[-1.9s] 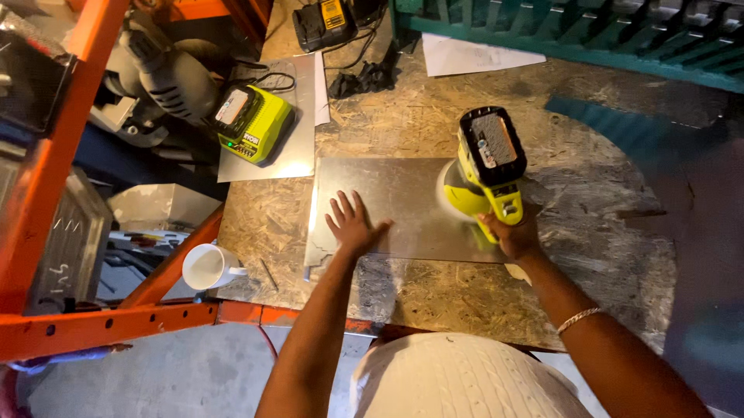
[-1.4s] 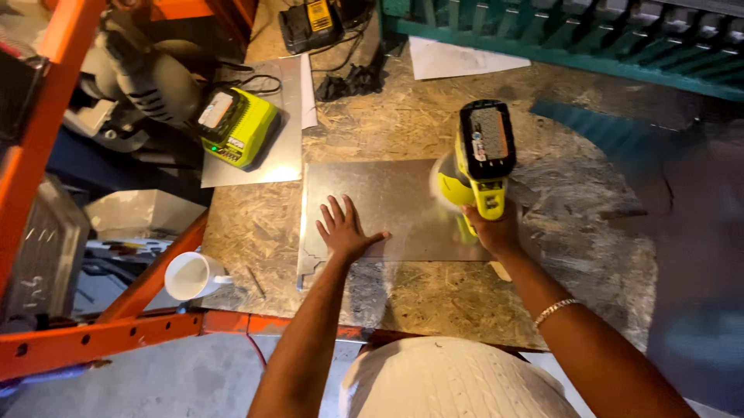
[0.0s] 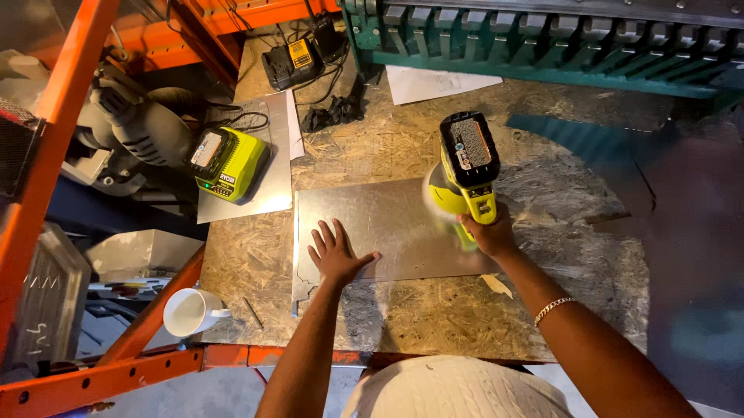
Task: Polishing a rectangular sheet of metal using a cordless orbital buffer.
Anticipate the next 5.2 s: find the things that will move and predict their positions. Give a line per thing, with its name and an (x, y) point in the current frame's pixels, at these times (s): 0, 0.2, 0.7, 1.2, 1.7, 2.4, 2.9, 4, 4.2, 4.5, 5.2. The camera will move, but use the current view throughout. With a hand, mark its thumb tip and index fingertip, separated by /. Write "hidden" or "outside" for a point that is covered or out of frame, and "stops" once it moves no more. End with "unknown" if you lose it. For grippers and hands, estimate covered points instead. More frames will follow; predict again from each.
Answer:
lime green cordless orbital buffer: (464, 175) (466, 181) (471, 192) (477, 205) (480, 219) (508, 241) (482, 238) (462, 201) (455, 191) (458, 170) (444, 174)
right hand: (459, 218)/(468, 221) (460, 223)/(468, 226) (465, 235)/(474, 238) (473, 248)/(482, 252) (476, 264)/(486, 267) (501, 287)/(512, 287) (478, 286)/(489, 288) (462, 244)/(470, 247) (457, 234)/(464, 236) (455, 212)/(464, 216) (448, 217)/(454, 221)

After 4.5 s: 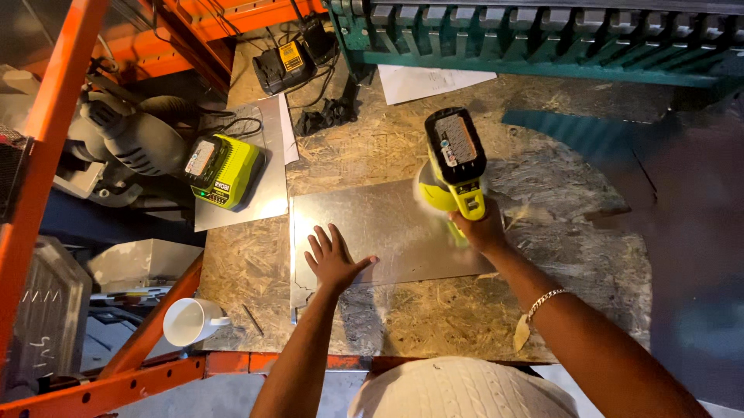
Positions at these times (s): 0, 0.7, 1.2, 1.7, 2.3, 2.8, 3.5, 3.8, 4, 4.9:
lime green cordless orbital buffer: (451, 171) (437, 175) (445, 216) (468, 235) (457, 239) (436, 232) (458, 190) (454, 178) (447, 177) (397, 179)
right hand: (449, 214)/(458, 217) (443, 219)/(448, 223) (449, 258)/(461, 265) (466, 280)/(475, 273) (457, 286)/(468, 282) (441, 278)/(446, 271) (455, 233)/(459, 233) (448, 220)/(452, 221) (444, 218)/(448, 218) (397, 221)/(401, 221)

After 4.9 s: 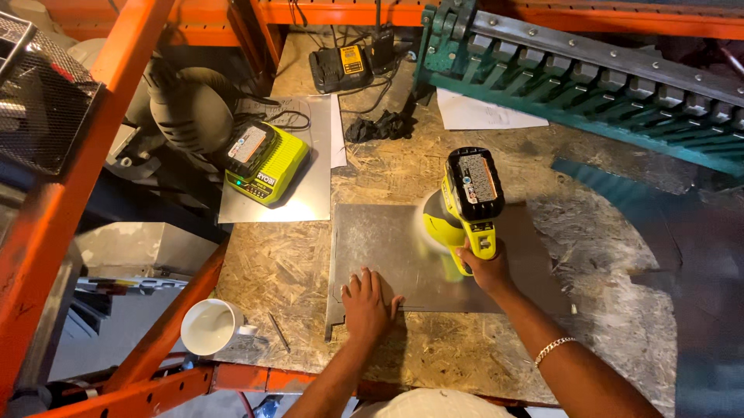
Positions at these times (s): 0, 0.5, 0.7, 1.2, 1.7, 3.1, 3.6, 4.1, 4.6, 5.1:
lime green cordless orbital buffer: (466, 208) (435, 203) (421, 204) (388, 200) (362, 202) (482, 217) (527, 216) (506, 227) (458, 223) (427, 221)
right hand: (458, 250)/(464, 250) (427, 246)/(435, 245) (417, 248)/(426, 247) (388, 244)/(397, 246) (367, 245)/(375, 241) (469, 257)/(477, 259) (510, 255)/(517, 258) (492, 268)/(502, 272) (451, 267)/(459, 269) (424, 268)/(432, 265)

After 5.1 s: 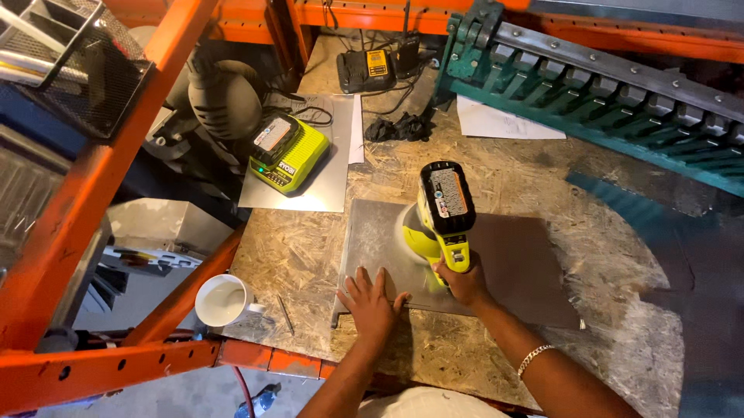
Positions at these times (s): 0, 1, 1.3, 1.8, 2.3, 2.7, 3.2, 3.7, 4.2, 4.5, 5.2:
lime green cordless orbital buffer: (441, 221) (375, 215) (366, 218) (388, 228) (449, 229) (506, 239) (550, 250) (535, 258) (486, 245) (468, 241) (417, 232)
left hand: (405, 297)/(378, 271) (388, 302)/(374, 280) (385, 301)/(373, 282) (387, 298)/(373, 295) (384, 297)/(369, 266) (383, 298)/(368, 267) (385, 296)/(367, 264) (383, 297)/(370, 274) (386, 307)/(371, 287) (385, 301)/(374, 288) (395, 311)/(370, 283)
right hand: (434, 266)/(442, 264) (379, 259)/(388, 260) (374, 262)/(382, 262) (395, 273)/(401, 274) (446, 275)/(452, 276) (496, 282)/(503, 280) (538, 293)/(545, 294) (522, 302)/(531, 301) (480, 290)/(487, 288) (463, 286)/(472, 289) (418, 278)/(426, 279)

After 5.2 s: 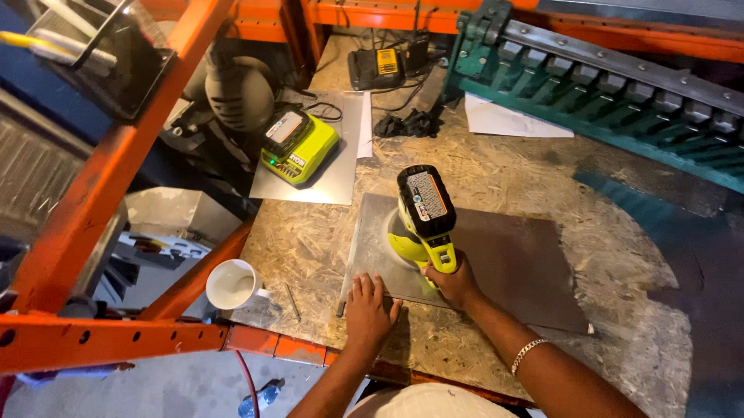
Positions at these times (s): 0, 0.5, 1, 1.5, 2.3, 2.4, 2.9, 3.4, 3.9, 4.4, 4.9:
lime green cordless orbital buffer: (423, 224) (386, 219) (377, 219) (402, 227) (488, 235) (498, 237) (544, 239) (564, 252) (545, 266) (505, 254) (482, 248)
right hand: (423, 269)/(431, 270) (393, 261)/(400, 257) (386, 261)/(390, 256) (410, 271)/(418, 271) (482, 279)/(489, 279) (490, 279)/(496, 280) (528, 280)/(537, 280) (553, 294)/(560, 297) (537, 310)/(545, 313) (501, 301)/(510, 298) (468, 291)/(473, 288)

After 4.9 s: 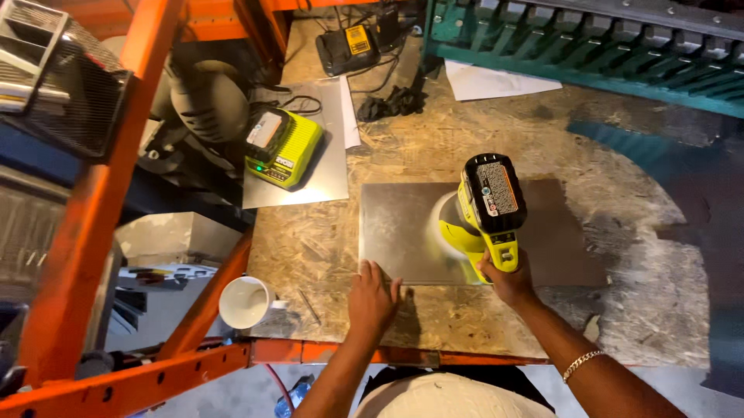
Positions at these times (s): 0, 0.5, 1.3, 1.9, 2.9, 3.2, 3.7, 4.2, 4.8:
lime green cordless orbital buffer: (484, 217) (448, 215) (416, 217) (386, 214) (419, 222) (452, 223) (513, 219) (548, 210) (564, 222)
left hand: (401, 281)/(372, 263) (404, 284)/(371, 265) (409, 287)/(373, 268) (394, 288)/(373, 268) (393, 286)/(374, 266) (412, 280)/(375, 267) stops
right hand: (477, 262)/(481, 258) (453, 257)/(460, 259) (436, 262)/(441, 257) (409, 257)/(408, 246) (445, 265)/(447, 262) (474, 269)/(478, 266) (521, 269)/(526, 265) (546, 256)/(555, 256) (562, 267)/(569, 267)

